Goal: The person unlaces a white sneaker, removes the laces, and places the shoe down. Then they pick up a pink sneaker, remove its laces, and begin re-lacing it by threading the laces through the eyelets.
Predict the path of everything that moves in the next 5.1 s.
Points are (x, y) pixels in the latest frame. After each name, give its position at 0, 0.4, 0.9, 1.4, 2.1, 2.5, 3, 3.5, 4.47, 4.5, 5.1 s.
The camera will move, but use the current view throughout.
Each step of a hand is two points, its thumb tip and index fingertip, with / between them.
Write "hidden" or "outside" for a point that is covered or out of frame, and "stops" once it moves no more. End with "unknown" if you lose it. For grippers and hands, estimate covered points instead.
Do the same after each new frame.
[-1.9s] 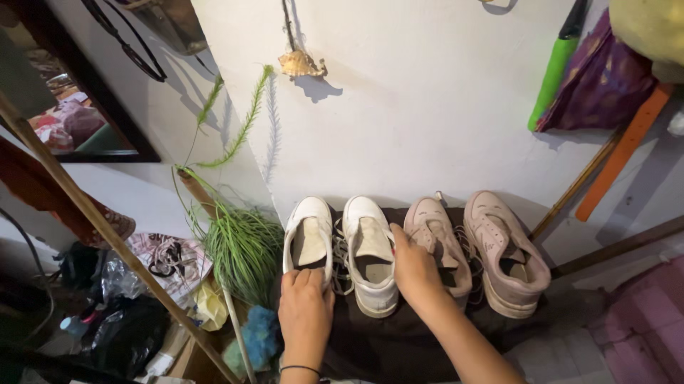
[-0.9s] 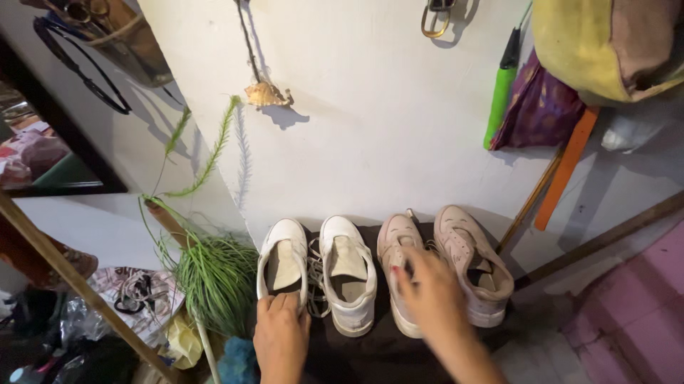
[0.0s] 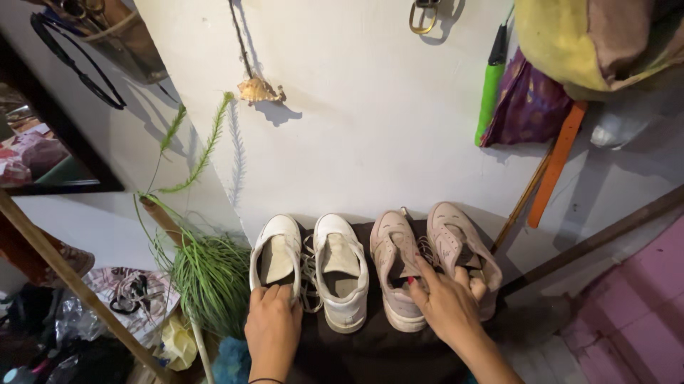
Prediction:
pink sneaker: (398, 268) (398, 268) (398, 268) (398, 268) (405, 264) (402, 263) (398, 276) (399, 253) (394, 220) (394, 220) (395, 235)
left hand: (297, 303)/(291, 295) (297, 304)/(290, 295) (298, 305)/(292, 295) (306, 297)/(289, 269) (425, 305)/(417, 301) (419, 324)/(425, 302) (401, 347)/(404, 335) (406, 349)/(403, 331) (417, 299)/(425, 263) (420, 298)/(426, 258) (405, 308)/(430, 251)
right hand: (415, 284)/(420, 258) (412, 284)/(419, 257) (430, 277)/(442, 246) (456, 294)/(471, 290) (457, 294)/(472, 288) (460, 296)/(475, 283) (461, 297)/(473, 289) stops

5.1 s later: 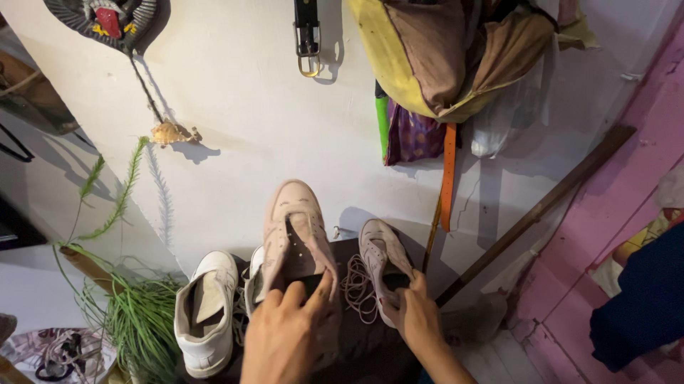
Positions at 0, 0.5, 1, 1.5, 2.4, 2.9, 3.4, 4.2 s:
pink sneaker: (298, 256) (329, 271) (321, 283) (323, 279) (313, 273) (311, 274) (317, 279) (317, 276)
pink sneaker: (386, 266) (386, 265) (386, 269) (379, 237) (354, 231) (347, 231) (349, 225) (351, 239)
left hand: (311, 322)/(329, 267) (351, 310)/(352, 286) (339, 322)/(342, 296) (334, 311)/(335, 316) (346, 317)/(335, 310) (347, 321)/(337, 311) (340, 319)/(337, 305) (340, 315)/(335, 311)
right hand: (382, 302)/(396, 298) (384, 305)/(394, 291) (385, 310)/(395, 294) (380, 293)/(394, 286) (363, 287)/(383, 277) (359, 285)/(379, 271) (360, 286)/(371, 279) (361, 279)/(379, 247)

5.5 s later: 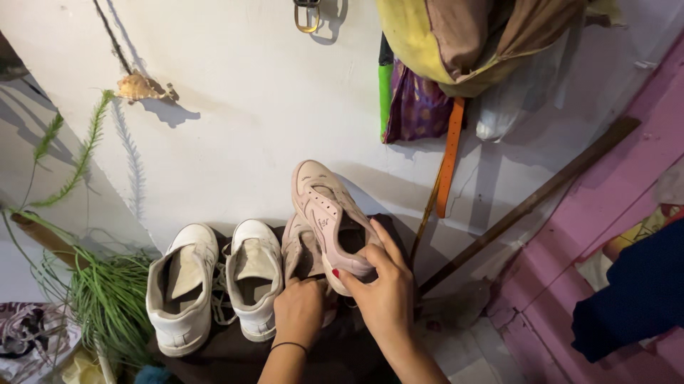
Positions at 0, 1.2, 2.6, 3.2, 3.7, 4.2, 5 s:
pink sneaker: (335, 222) (377, 245) (375, 238) (376, 247) (376, 244) (377, 247) (382, 249)
left hand: (320, 294)/(321, 294) (319, 290)/(320, 291) (333, 302)/(326, 292) (328, 297)/(325, 295) (332, 299)/(322, 296) (330, 305)/(329, 301) (334, 305)/(326, 303)
right hand: (342, 272)/(363, 257) (376, 280)/(389, 263) (373, 284)/(386, 271) (370, 289)/(385, 277) (370, 290)/(385, 274) (372, 288)/(388, 275) (379, 289)/(397, 280)

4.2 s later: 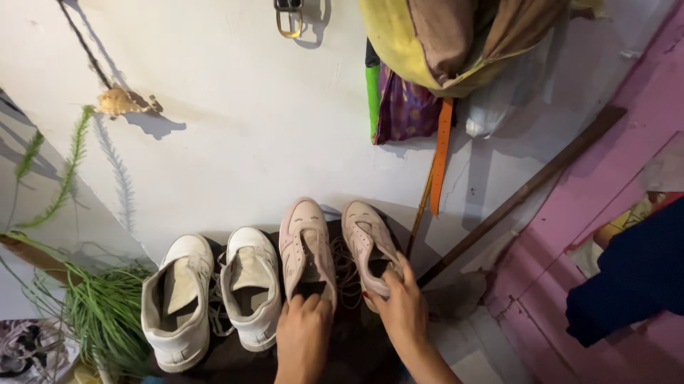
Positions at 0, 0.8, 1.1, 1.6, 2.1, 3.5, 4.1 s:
pink sneaker: (373, 249) (380, 252) (374, 252) (373, 251) (374, 254) (395, 258) (395, 258)
right hand: (369, 292)/(386, 278) (377, 292)/(395, 282) (368, 291)/(389, 272) (367, 290)/(388, 267) (373, 296)/(388, 274) (344, 267)/(344, 264) (343, 261)/(346, 259)

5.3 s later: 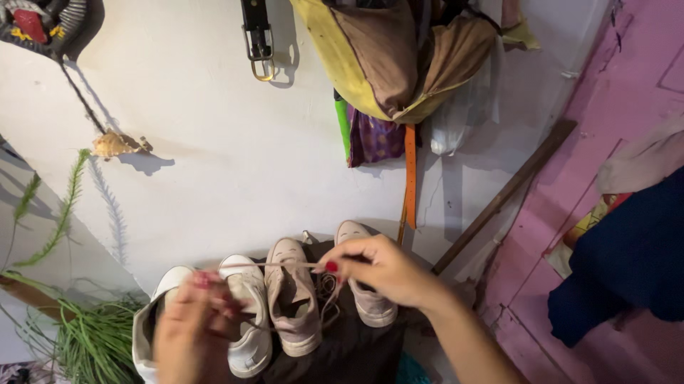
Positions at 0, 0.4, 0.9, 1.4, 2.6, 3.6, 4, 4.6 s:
pink shoelace: (273, 265) (262, 241) (238, 213) (249, 213) (295, 223) (217, 251) (160, 275) (223, 241)
left hand: (202, 286)/(217, 283) (145, 262)/(160, 256) (115, 242)/(170, 194) (55, 280)/(108, 222) (220, 257)/(234, 263) (100, 214)/(120, 214) outside (80, 277)/(96, 282)
right hand: (335, 270)/(320, 267) (364, 228)/(356, 232) (304, 228)/(291, 226) (353, 205)/(346, 209) (363, 210)/(353, 211) (254, 300)/(235, 301) (299, 276)/(282, 277) (348, 215)/(332, 224)

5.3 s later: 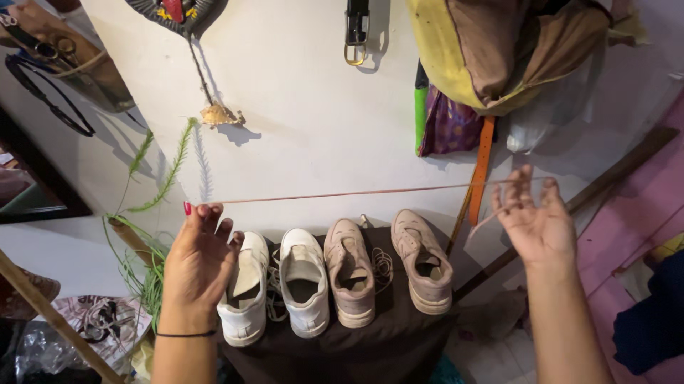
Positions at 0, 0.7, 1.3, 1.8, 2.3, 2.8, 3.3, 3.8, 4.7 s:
pink sneaker: (422, 260) (420, 262) (392, 244) (391, 251) (386, 256) stops
pink shoelace: (358, 193) (373, 269) (366, 289) (331, 286) (391, 305) (402, 296) (423, 296) (390, 346) (390, 289)
left hand: (191, 211)/(200, 216) (302, 220)/(322, 213) (315, 272)/(259, 249) (396, 283)/(349, 241) (375, 266)/(351, 253) (388, 261)/(355, 260) stops
right hand: (547, 181)/(540, 181) (443, 262)/(444, 256) (426, 271)/(422, 239) (419, 281)/(420, 253) (416, 284)/(414, 255) (465, 270)/(448, 284) (552, 276)/(546, 280) (569, 291)/(563, 275) (398, 232)/(401, 215)

